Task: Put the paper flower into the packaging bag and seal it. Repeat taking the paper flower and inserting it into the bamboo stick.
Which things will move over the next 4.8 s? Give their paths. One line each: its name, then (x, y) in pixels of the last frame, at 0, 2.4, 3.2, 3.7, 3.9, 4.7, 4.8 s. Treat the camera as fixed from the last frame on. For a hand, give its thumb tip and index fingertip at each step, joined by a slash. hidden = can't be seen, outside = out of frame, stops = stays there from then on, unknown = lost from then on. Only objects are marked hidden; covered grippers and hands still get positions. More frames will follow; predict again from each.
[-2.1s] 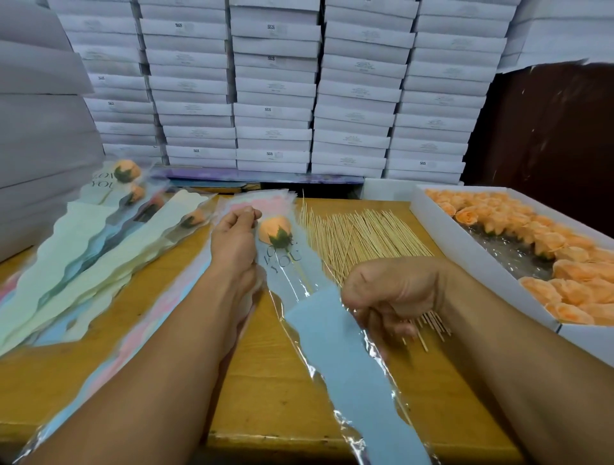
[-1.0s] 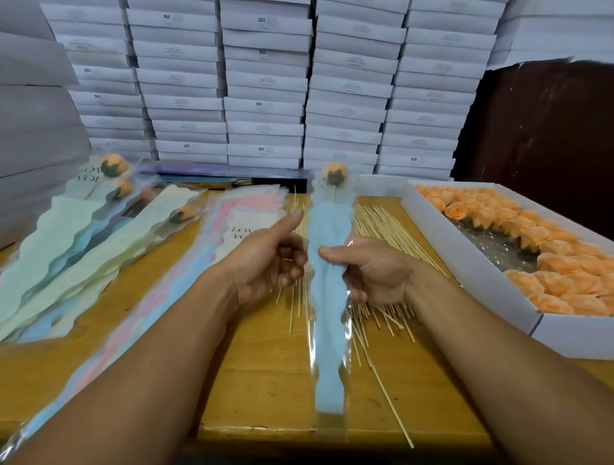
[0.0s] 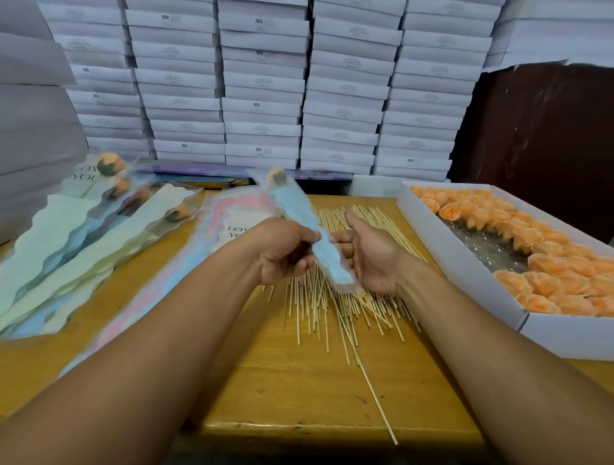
orange rose in blue sleeve: (307, 225) (78, 216) stops
left hand: (317, 239)/(320, 246) (95, 225)/(49, 230) (331, 235)/(320, 246) (336, 232)/(329, 243) stops
right hand: (345, 211)/(316, 245) (337, 224)/(324, 241) (343, 228)/(334, 236) (341, 231)/(336, 237) (345, 232)/(341, 241) (463, 237)/(474, 244) (470, 254)/(480, 257)

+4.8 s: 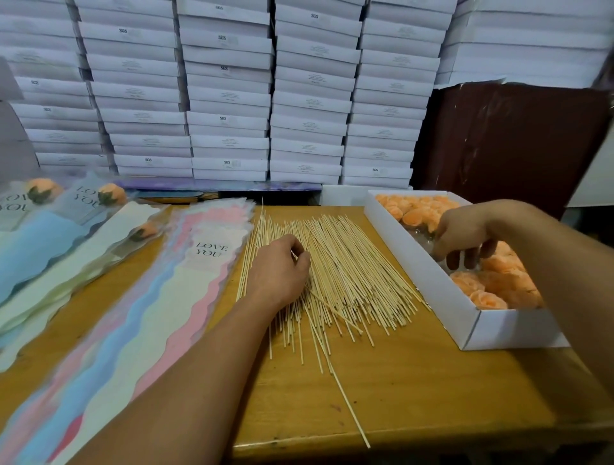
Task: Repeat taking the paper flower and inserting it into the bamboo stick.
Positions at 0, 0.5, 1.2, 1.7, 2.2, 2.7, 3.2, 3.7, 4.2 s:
orange paper rose head: (466, 283) (475, 283) (393, 253) (336, 233) (322, 242) (302, 235) (286, 228) (277, 223) (258, 219)
left hand: (306, 248)/(303, 253) (306, 249)/(304, 254) (307, 247)/(304, 253) (333, 256)/(323, 241) (329, 257)/(321, 249) (309, 239)/(302, 242) (295, 232)/(290, 244) (285, 228)/(284, 241) (261, 221)/(272, 228)
right hand: (430, 258)/(440, 260) (458, 301)/(447, 285) (406, 221)/(432, 224) (323, 233)/(335, 243) (307, 238)/(316, 252) (318, 253)/(323, 264) (299, 275)/(308, 277) (312, 271)/(306, 266) (307, 255)/(299, 267)

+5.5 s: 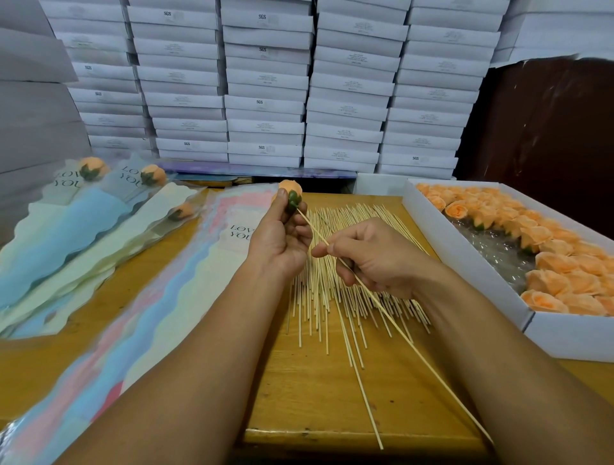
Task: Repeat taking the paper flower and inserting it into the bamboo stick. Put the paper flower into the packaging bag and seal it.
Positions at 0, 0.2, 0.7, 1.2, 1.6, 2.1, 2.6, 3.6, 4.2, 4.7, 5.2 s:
orange paper rose head: (290, 194) (289, 194) (292, 193) (297, 194) (296, 195) (294, 199) (308, 200) (324, 203) (322, 202) (354, 187) (346, 183)
thin bamboo stick: (380, 307) (379, 307) (381, 307) (381, 314) (378, 315) (377, 316) (371, 307) (368, 308) (366, 308) (343, 302) (361, 301)
pale green LOVE YOU sleeve: (197, 300) (197, 300) (197, 300) (197, 300) (197, 300) (197, 300) (197, 300) (244, 223) (229, 209) (263, 333) (288, 345)
left hand: (290, 191)/(303, 201) (290, 192)/(303, 201) (294, 193)/(304, 201) (303, 195)/(310, 207) (302, 195)/(310, 207) (302, 203)/(307, 214) (290, 232)/(293, 227) (251, 250)/(239, 248) (231, 241)/(232, 241) (316, 238)/(308, 234) (339, 213)/(314, 203)
right hand: (329, 249)/(315, 259) (329, 248)/(314, 257) (331, 248)/(318, 260) (328, 250)/(315, 258) (327, 250)/(315, 259) (326, 252)/(315, 264) (331, 245)/(317, 253) (338, 246)/(326, 252) (338, 246)/(326, 255) (345, 234)/(337, 239) (347, 231)/(340, 239)

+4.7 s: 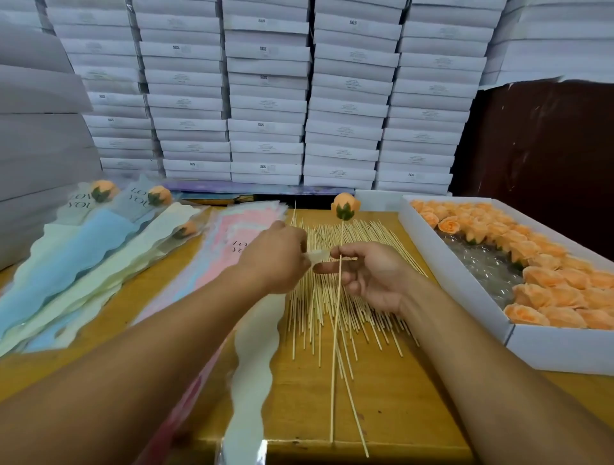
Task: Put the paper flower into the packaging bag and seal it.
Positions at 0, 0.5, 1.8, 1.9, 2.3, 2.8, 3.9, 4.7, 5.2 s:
orange paper rose head: (345, 206) (337, 203) (316, 207) (315, 208) (316, 209) (314, 212) (353, 195) (359, 180) (328, 184)
thin bamboo stick: (337, 316) (353, 315) (346, 319) (347, 319) (350, 320) (349, 321) (356, 281) (338, 236) (318, 253)
pale green LOVE YOU sleeve: (257, 345) (279, 356) (287, 358) (287, 359) (289, 360) (294, 361) (293, 379) (281, 371) (315, 370)
left hand: (311, 254)/(303, 251) (331, 231)/(308, 222) (307, 260)/(292, 216) (308, 260)/(303, 224) (301, 257)/(294, 255) (295, 252)/(294, 246) (288, 264)/(291, 267) (309, 275)/(314, 272) (311, 260)/(309, 259)
right hand: (339, 251)/(331, 256) (340, 248)/(333, 256) (329, 260)/(318, 272) (330, 261)/(320, 272) (330, 259)/(321, 270) (328, 261)/(319, 272) (350, 231)/(342, 236) (344, 208)/(342, 207) (316, 226)/(314, 228)

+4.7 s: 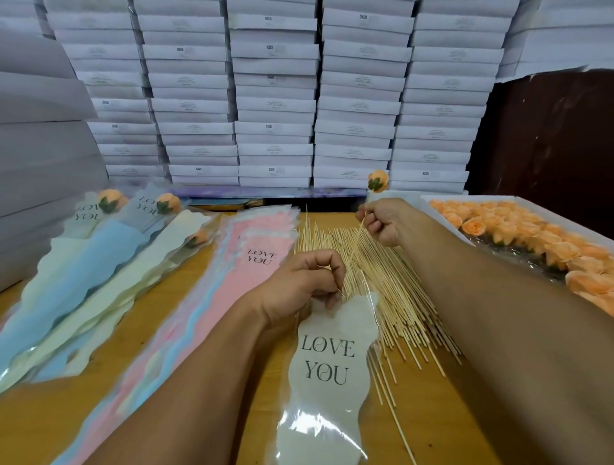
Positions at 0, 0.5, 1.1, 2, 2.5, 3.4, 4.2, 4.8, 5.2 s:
orange paper rose head: (378, 181) (348, 187) (346, 207) (348, 220) (342, 247) (349, 282) (378, 241) (334, 204) (299, 202)
thin bamboo stick: (357, 242) (339, 260) (340, 309) (349, 321) (360, 340) (343, 325) (367, 270) (333, 230) hidden
pale green LOVE YOU sleeve: (323, 407) (362, 405) (363, 404) (371, 413) (382, 393) (331, 389) (332, 348) (339, 325) (342, 310)
left hand: (335, 288)/(342, 285) (336, 271)/(334, 270) (336, 269)/(334, 269) (340, 275)/(339, 274) (339, 260)/(334, 263) (339, 237)/(334, 247) (355, 336)/(361, 338) (350, 306)/(358, 293) (337, 274)/(342, 277)
right hand: (363, 212)/(361, 211) (336, 232)/(334, 235) (336, 239)/(332, 256) (354, 214)/(336, 228) (344, 242)/(334, 251) (342, 264)/(337, 251) (375, 230)/(395, 212) (357, 215)/(350, 241) (326, 304)/(336, 328)

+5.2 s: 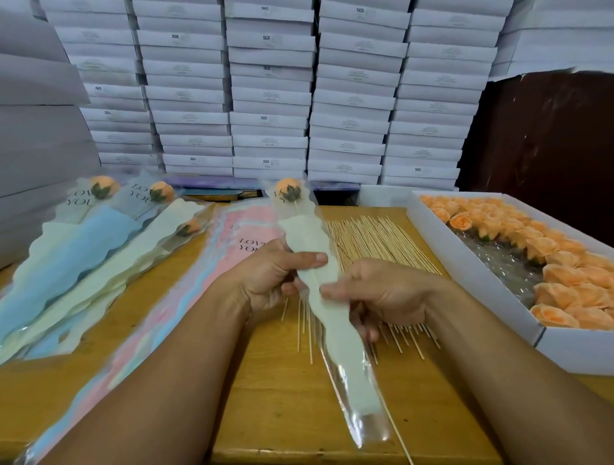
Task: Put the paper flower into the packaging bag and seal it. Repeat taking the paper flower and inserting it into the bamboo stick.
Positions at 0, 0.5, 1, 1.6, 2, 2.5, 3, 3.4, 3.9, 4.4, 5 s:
orange paper rose head: (289, 190) (302, 179) (275, 162) (185, 136) (145, 177) (134, 183) stops
pale green LOVE YOU sleeve: (326, 292) (325, 276) (311, 244) (161, 226) (70, 256) (56, 267) (73, 243) stops
light pink LOVE YOU sleeve: (219, 273) (219, 273) (217, 286) (154, 310) stops
left hand: (324, 261)/(329, 264) (322, 253)/(312, 257) (305, 219)/(303, 226) (170, 199)/(172, 211) (92, 236)/(80, 245) (75, 253)/(51, 242) (225, 198)/(215, 203) (323, 225)/(323, 232) (336, 242)/(329, 250) (336, 245)/(330, 249) (338, 247)/(334, 252)
right hand: (313, 288)/(322, 312) (307, 308)/(312, 312) (314, 265)/(306, 302) (308, 279)/(305, 308) (310, 286)/(306, 311) (332, 255)/(324, 268) (349, 250)/(336, 249) (366, 237)/(354, 233) (365, 237)/(359, 232) (475, 218)/(477, 213) (478, 228)/(481, 225)

